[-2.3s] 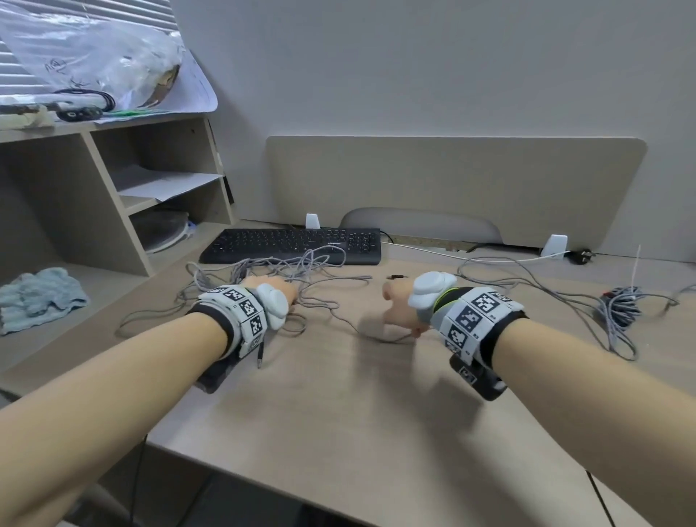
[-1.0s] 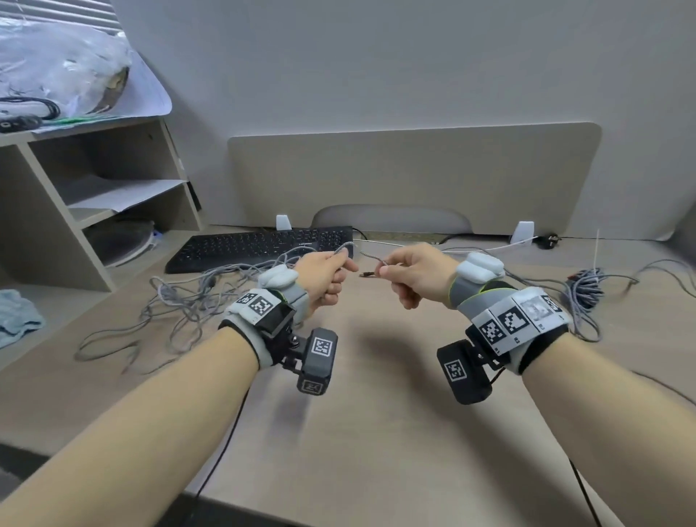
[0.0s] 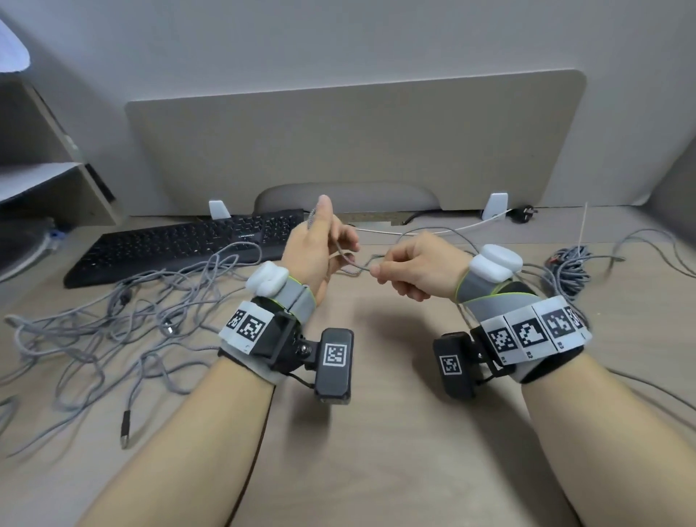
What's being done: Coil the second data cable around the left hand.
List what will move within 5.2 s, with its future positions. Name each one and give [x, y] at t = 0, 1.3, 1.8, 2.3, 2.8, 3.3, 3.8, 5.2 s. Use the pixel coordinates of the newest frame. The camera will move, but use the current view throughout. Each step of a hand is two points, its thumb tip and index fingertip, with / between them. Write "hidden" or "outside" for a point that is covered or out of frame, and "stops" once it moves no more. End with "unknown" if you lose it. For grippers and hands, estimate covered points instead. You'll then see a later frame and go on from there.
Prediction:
gray data cable: [350, 261] [357, 232] [348, 221] [336, 224] [260, 206] [354, 254] [327, 230] [281, 212]
left hand: [323, 198]/[332, 237] [362, 235]/[358, 261] [357, 215]/[345, 259] [374, 221]/[370, 240] [292, 188]/[274, 221] [384, 260]/[378, 273] [339, 226]/[338, 262] [307, 201]/[302, 211]
right hand: [368, 268]/[385, 285] [385, 233]/[407, 249] [388, 232]/[393, 262] [369, 251]/[379, 277] [386, 257]/[392, 272] [385, 247]/[396, 264] [393, 234]/[396, 253] [365, 262]/[366, 284]

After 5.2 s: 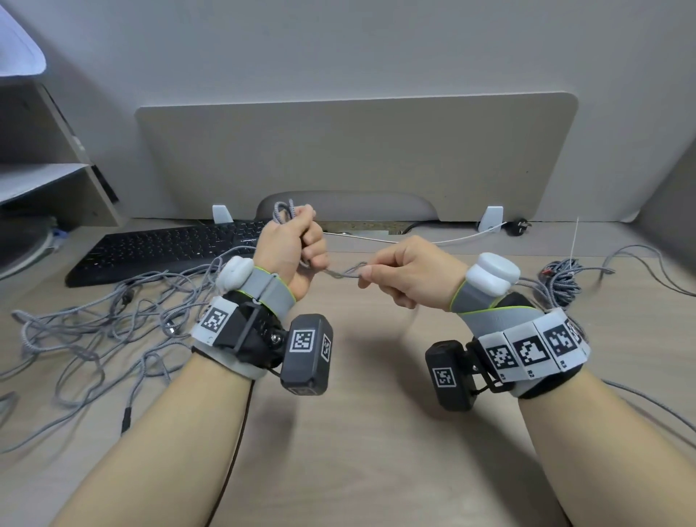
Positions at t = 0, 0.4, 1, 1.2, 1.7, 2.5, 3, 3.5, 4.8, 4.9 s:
gray data cable: [286, 217] [334, 238] [334, 239] [308, 228] [332, 245] [332, 234] [356, 260] [330, 239] [331, 229] [350, 247]
left hand: [311, 207]/[306, 218] [367, 247]/[355, 251] [352, 243]/[336, 253] [330, 222]/[310, 242] [361, 229]/[338, 253] [364, 238]/[357, 258] [390, 264]/[375, 276] [355, 223]/[346, 252] [361, 245]/[351, 240] [375, 265]/[369, 257]
right hand: [365, 268]/[366, 289] [386, 255]/[393, 273] [396, 247]/[396, 266] [398, 242]/[398, 259] [353, 278]/[351, 290] [382, 257]/[392, 278] [381, 249]/[395, 271] [391, 232]/[385, 244] [381, 255]/[389, 274] [377, 255]/[388, 274]

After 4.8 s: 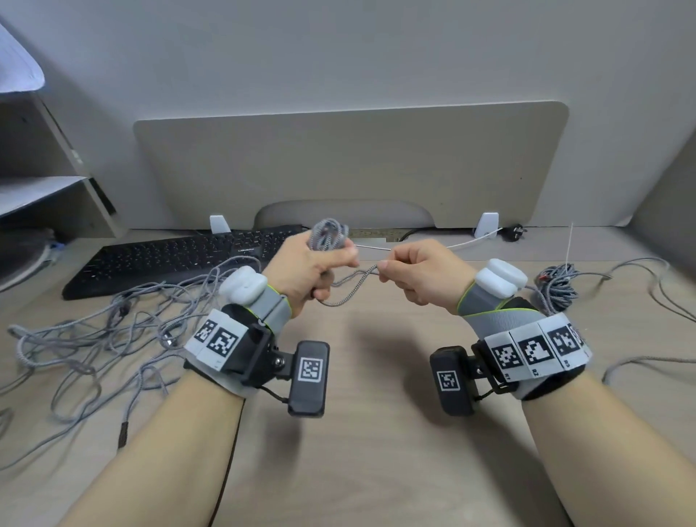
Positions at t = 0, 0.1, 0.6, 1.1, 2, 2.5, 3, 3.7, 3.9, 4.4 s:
gray data cable: [328, 239] [347, 257] [320, 243] [343, 273] [287, 224] [335, 249] [334, 260] [275, 229] [264, 223] [360, 274]
left hand: [358, 254]/[348, 250] [373, 274]/[367, 267] [340, 252]/[332, 251] [359, 227]/[360, 261] [319, 231]/[306, 233] [356, 262]/[345, 256] [359, 236]/[347, 259] [299, 218]/[291, 236] [297, 218]/[281, 236] [388, 289]/[382, 278]
right hand: [378, 264]/[386, 283] [374, 264]/[385, 283] [387, 255]/[392, 273] [370, 259]/[368, 276] [375, 269]/[381, 290] [382, 259]/[387, 277] [376, 255]/[377, 273] [367, 269]/[369, 287] [380, 267]/[385, 287] [383, 256]/[389, 275]

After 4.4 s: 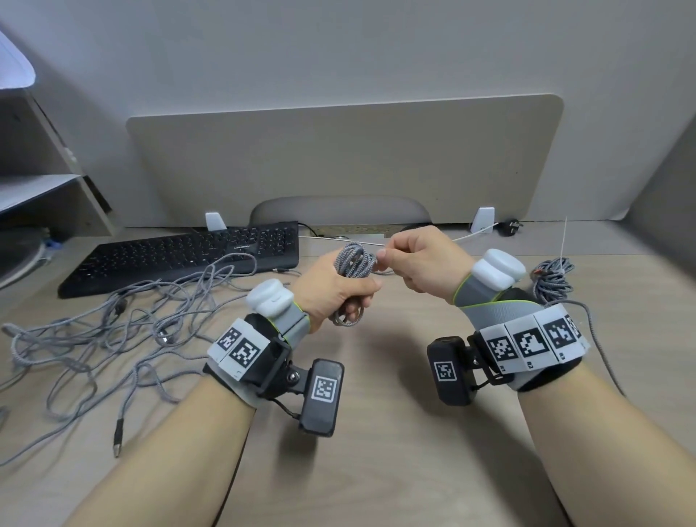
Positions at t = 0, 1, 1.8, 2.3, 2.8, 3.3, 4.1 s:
gray data cable: [353, 269] [332, 267] [239, 216] [356, 264] [314, 244] [328, 260] [299, 231]
left hand: [382, 284]/[376, 273] [357, 230]/[341, 259] [269, 212]/[255, 227] [381, 284]/[380, 273] [336, 251]/[321, 256] [355, 226]/[341, 255] [327, 244]/[311, 248]
right hand: [377, 251]/[383, 270] [357, 267]/[354, 288] [375, 261]/[378, 280] [383, 245]/[393, 265] [388, 243]/[388, 263] [345, 280]/[348, 298] [366, 274]/[375, 291]

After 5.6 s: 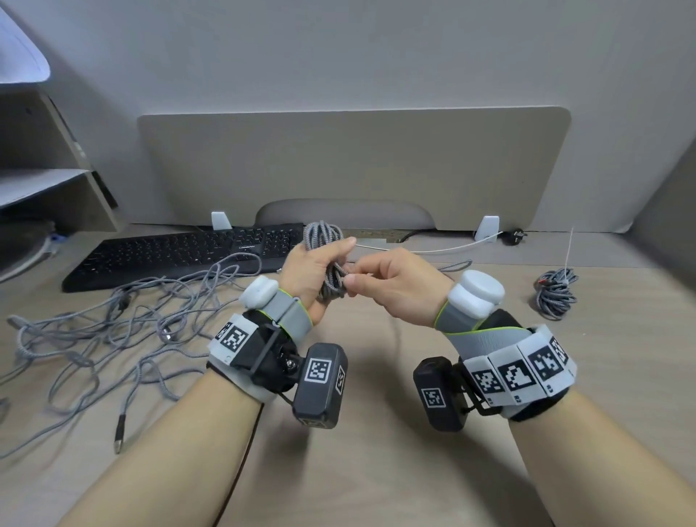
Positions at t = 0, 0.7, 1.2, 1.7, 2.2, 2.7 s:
gray data cable: [325, 250] [303, 227] [349, 265] [317, 252] [330, 256] [292, 235]
left hand: [353, 238]/[338, 254] [337, 226]/[326, 232] [379, 277]/[365, 264] [342, 226]/[330, 246] [357, 249]/[343, 261] [322, 226]/[310, 233]
right hand: [349, 277]/[359, 298] [379, 264]/[386, 282] [382, 250]/[387, 269] [388, 243]/[390, 263] [353, 270]/[356, 294] [372, 273]/[377, 292]

